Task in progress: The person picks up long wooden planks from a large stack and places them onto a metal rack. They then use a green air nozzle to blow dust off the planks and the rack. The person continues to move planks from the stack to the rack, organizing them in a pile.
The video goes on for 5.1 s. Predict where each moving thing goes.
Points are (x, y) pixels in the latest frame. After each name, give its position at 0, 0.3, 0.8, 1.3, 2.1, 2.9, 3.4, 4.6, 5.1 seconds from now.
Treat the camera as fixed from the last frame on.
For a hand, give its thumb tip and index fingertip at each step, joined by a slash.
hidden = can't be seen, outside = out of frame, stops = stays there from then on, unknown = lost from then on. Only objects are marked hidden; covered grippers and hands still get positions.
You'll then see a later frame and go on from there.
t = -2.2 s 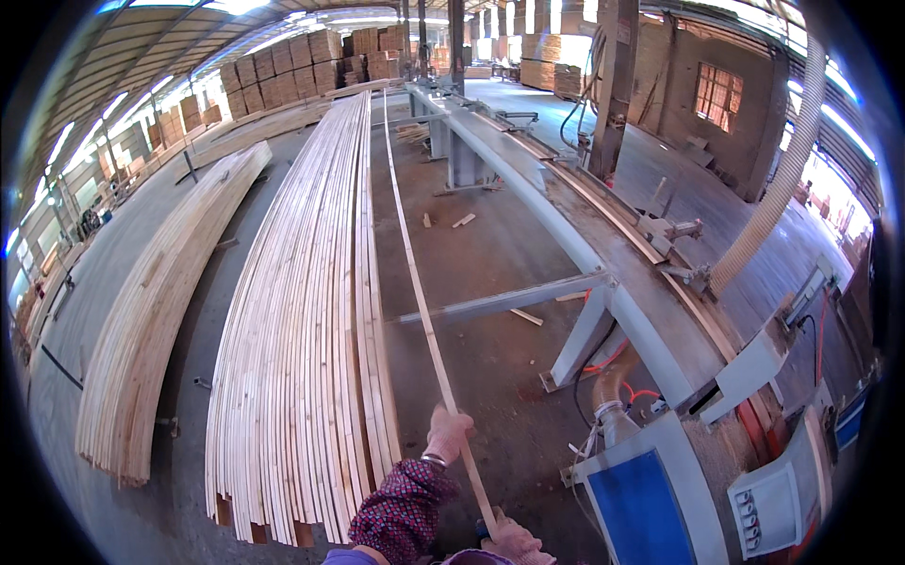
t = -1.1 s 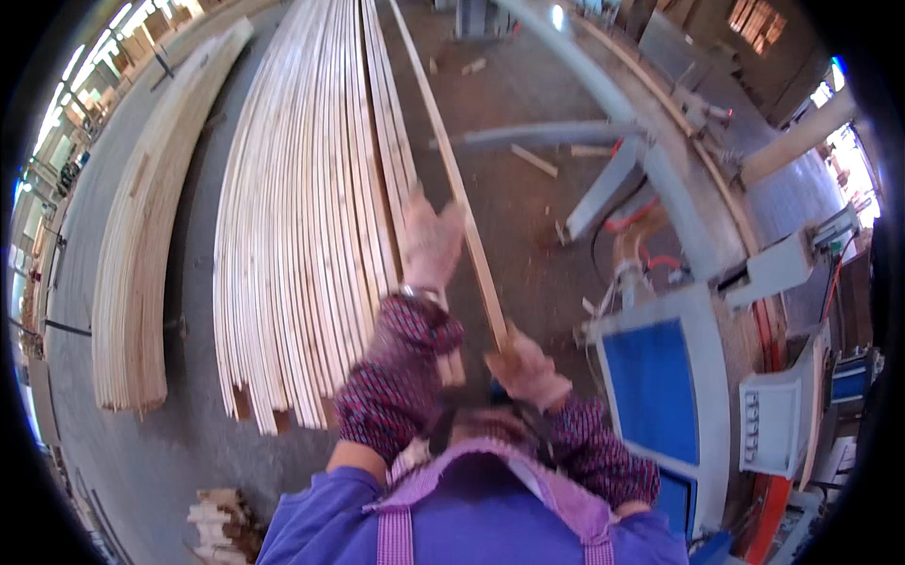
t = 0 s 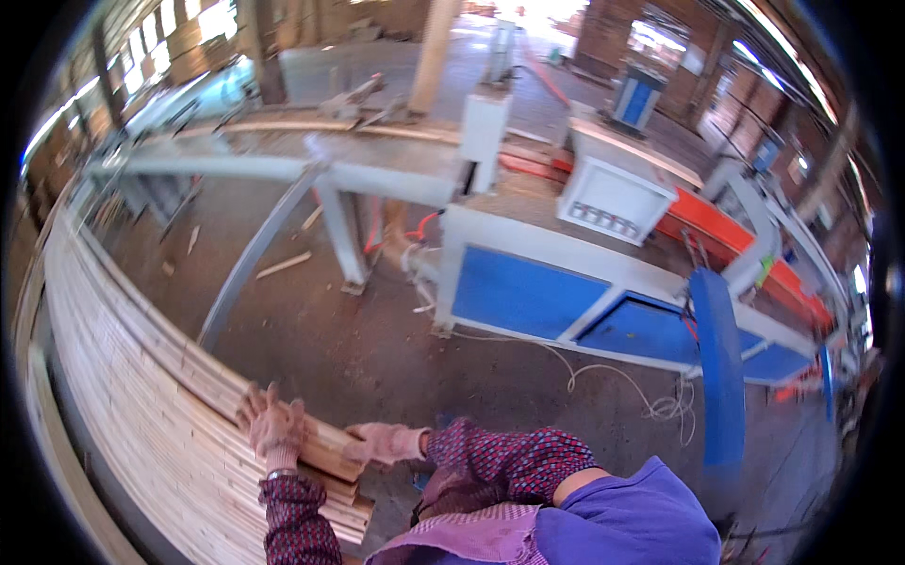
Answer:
green air blow gun with hose: (765, 268) (765, 268) (765, 268) (765, 268) (760, 261) (756, 266) (790, 295) (563, 404) (570, 288)
left hand: (297, 407)/(270, 387) (284, 413)/(260, 393) (270, 405)/(250, 387) (415, 373)/(400, 346) (447, 382)/(434, 367) (489, 408)/(480, 400) (531, 433)/(521, 415) (563, 428)/(530, 397) (500, 478)/(491, 468)
right hand: (342, 454)/(340, 440) (332, 455)/(336, 446) (436, 406)/(436, 399) (727, 321)/(727, 322) (746, 276)/(745, 277) (740, 279)/(739, 280) (775, 314)/(776, 316) (537, 439)/(539, 414) (561, 308)/(572, 312)

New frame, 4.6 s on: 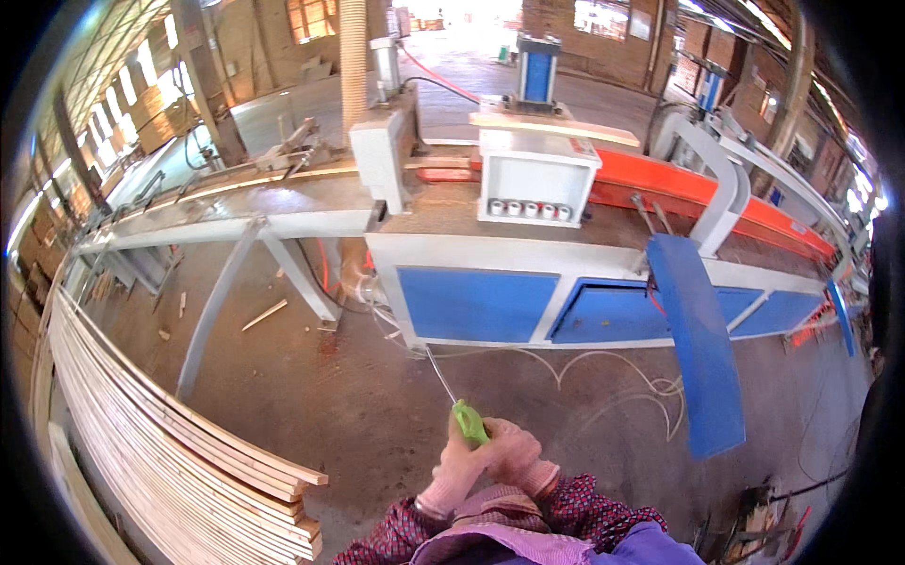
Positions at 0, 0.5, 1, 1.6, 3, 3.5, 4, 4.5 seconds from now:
green air blow gun with hose: (468, 421) (483, 291) (477, 232) (313, 245) (147, 253) (122, 257) (122, 244) (170, 221)
left hand: (493, 443)/(460, 413) (454, 496)/(447, 486) (457, 478)/(436, 473) (401, 446)/(368, 433) (152, 393)/(132, 395) (152, 397)/(134, 396) (152, 397)/(135, 395) (160, 409)/(142, 411)
right hand: (471, 456)/(471, 430) (485, 313)/(504, 314) (474, 259)/(493, 259) (327, 256)/(343, 247) (157, 253)/(162, 251) (127, 255)/(131, 252) (126, 243)/(129, 239) (175, 219)/(181, 217)

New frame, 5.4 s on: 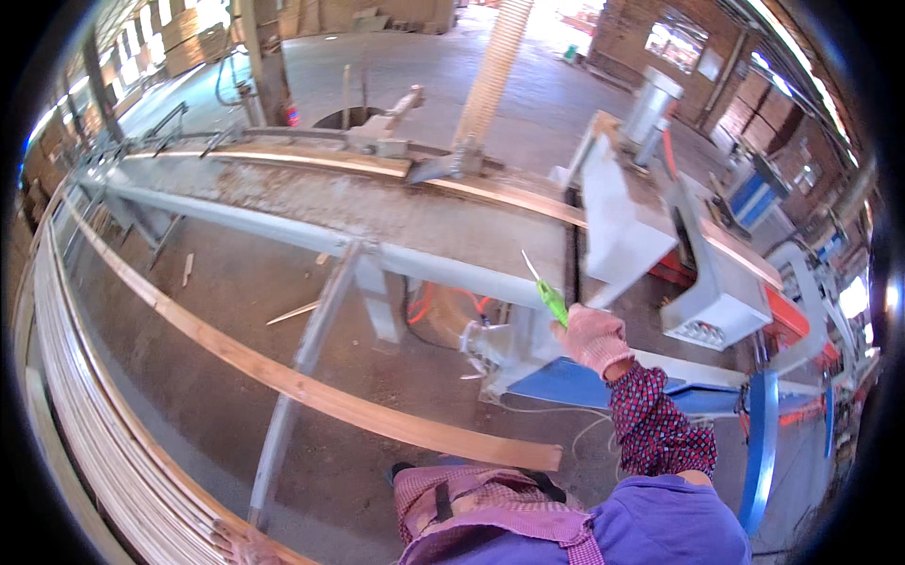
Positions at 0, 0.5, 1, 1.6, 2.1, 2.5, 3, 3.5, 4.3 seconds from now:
green air blow gun with hose: (553, 301) (673, 404) (683, 405) (754, 455) (798, 479) (759, 528) (654, 551) (620, 556) (633, 542)
left hand: (249, 532)/(215, 525) (228, 512)/(204, 506) (281, 536)/(252, 529) (491, 514)/(468, 503) (611, 487)/(606, 466) (592, 501)/(580, 481) (560, 491)/(555, 483) (541, 466)/(539, 465) (637, 400)/(634, 394)
right hand: (552, 326)/(574, 324) (667, 423)/(676, 425) (685, 426)/(690, 426) (753, 467)/(750, 474) (792, 487)/(784, 498) (752, 531)/(743, 538) (646, 557)/(642, 561) (612, 561)/(612, 562) (636, 541)/(635, 533)

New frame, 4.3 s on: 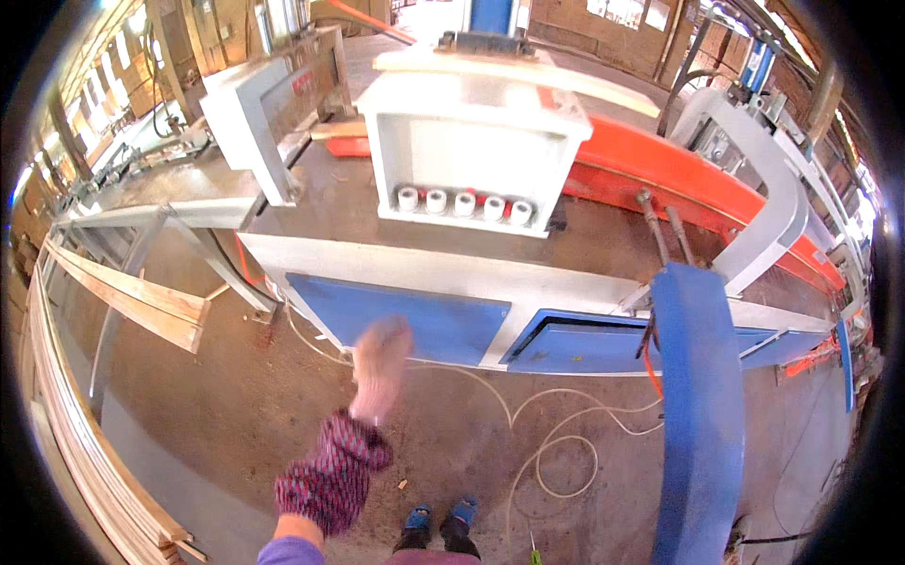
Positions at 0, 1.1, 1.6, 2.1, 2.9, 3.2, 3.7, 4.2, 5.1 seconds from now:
green air blow gun with hose: (536, 557) outside (735, 510) (799, 398) (844, 347) (848, 352) (861, 382) (807, 475) (849, 383)
left hand: (399, 336)/(399, 329) (405, 199)/(394, 175) (628, 412)/(618, 362) (664, 422)/(651, 374) (716, 375)/(709, 353) (723, 379)/(722, 365) (807, 415)/(806, 399) (797, 429)/(791, 430) (796, 438)/(792, 437)
right hand: (539, 556)/(541, 544) outside (728, 526)/(718, 531) (794, 413)/(790, 420) (841, 353)/(840, 359) (846, 357)/(845, 362) (860, 378)/(855, 384) (803, 471)/(803, 474) (850, 384)/(845, 391)

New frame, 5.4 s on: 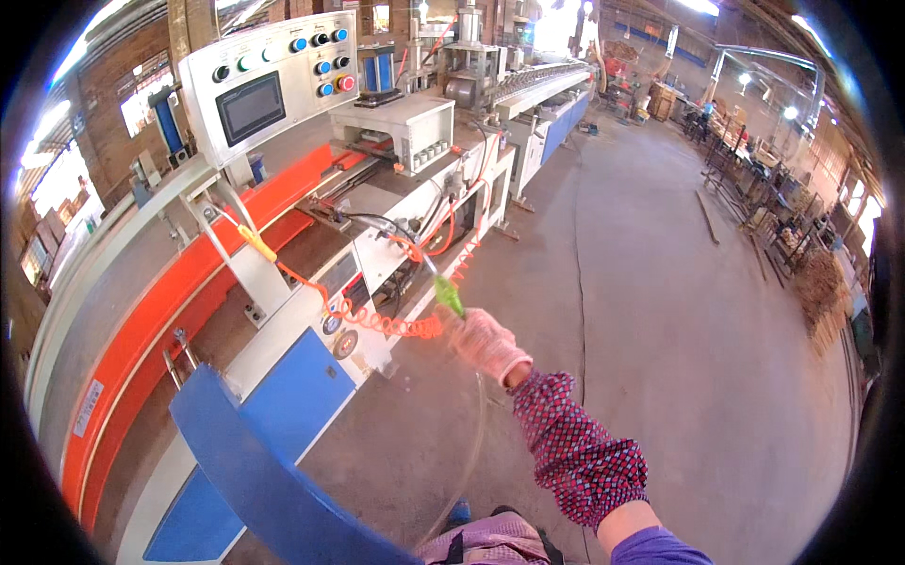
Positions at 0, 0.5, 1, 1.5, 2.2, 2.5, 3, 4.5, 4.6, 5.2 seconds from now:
green air blow gun with hose: (448, 295) (540, 184) (578, 222) (556, 187) (512, 157) (510, 160) (501, 148) (508, 134) (508, 133) (535, 163)
left hand: (441, 518)/(434, 515) (467, 455)/(460, 457) (464, 386)/(458, 391) (458, 296)/(453, 300) (511, 276)/(506, 282) (508, 273)/(502, 279) (500, 265)/(496, 273) (519, 204)/(515, 211) (517, 205)/(514, 212) (531, 230)/(529, 238)
right hand: (440, 315)/(455, 333) (540, 189)/(538, 222) (583, 221)/(574, 240) (561, 185)/(553, 198) (512, 157)/(521, 168) (511, 160)/(521, 170) (504, 147)/(508, 159) (506, 134)/(507, 140) (507, 135)/(507, 140) (534, 163)/(541, 171)

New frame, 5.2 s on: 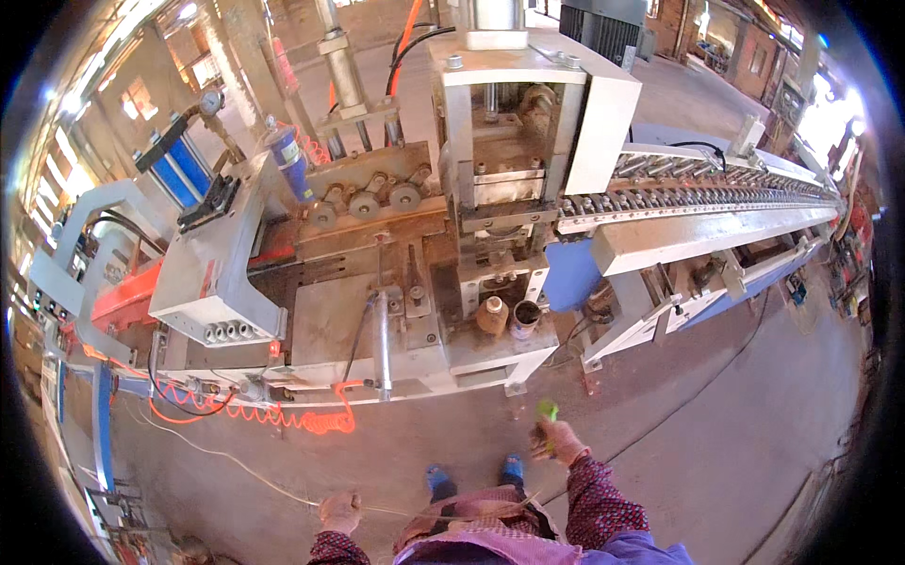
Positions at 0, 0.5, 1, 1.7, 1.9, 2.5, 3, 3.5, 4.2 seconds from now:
green air blow gun with hose: (546, 412) (475, 343) (479, 307) (505, 380) (535, 422) (580, 335) (602, 316) (656, 396) (445, 320)
left hand: (355, 498)/(352, 497) (355, 505)/(352, 505) (364, 494)/(363, 494) (371, 523)/(371, 519) (362, 509)/(363, 508) (362, 436)/(356, 438) (355, 453)/(352, 453) (367, 466)/(363, 464) (328, 507)/(325, 505)
right hand: (541, 414)/(535, 434) (467, 354)/(485, 361) (477, 328)/(488, 329) (504, 386)/(507, 399) (531, 419)/(527, 430) (583, 330)/(568, 342) (593, 319)/(583, 342) (646, 389)/(628, 406) (433, 335)/(438, 356)

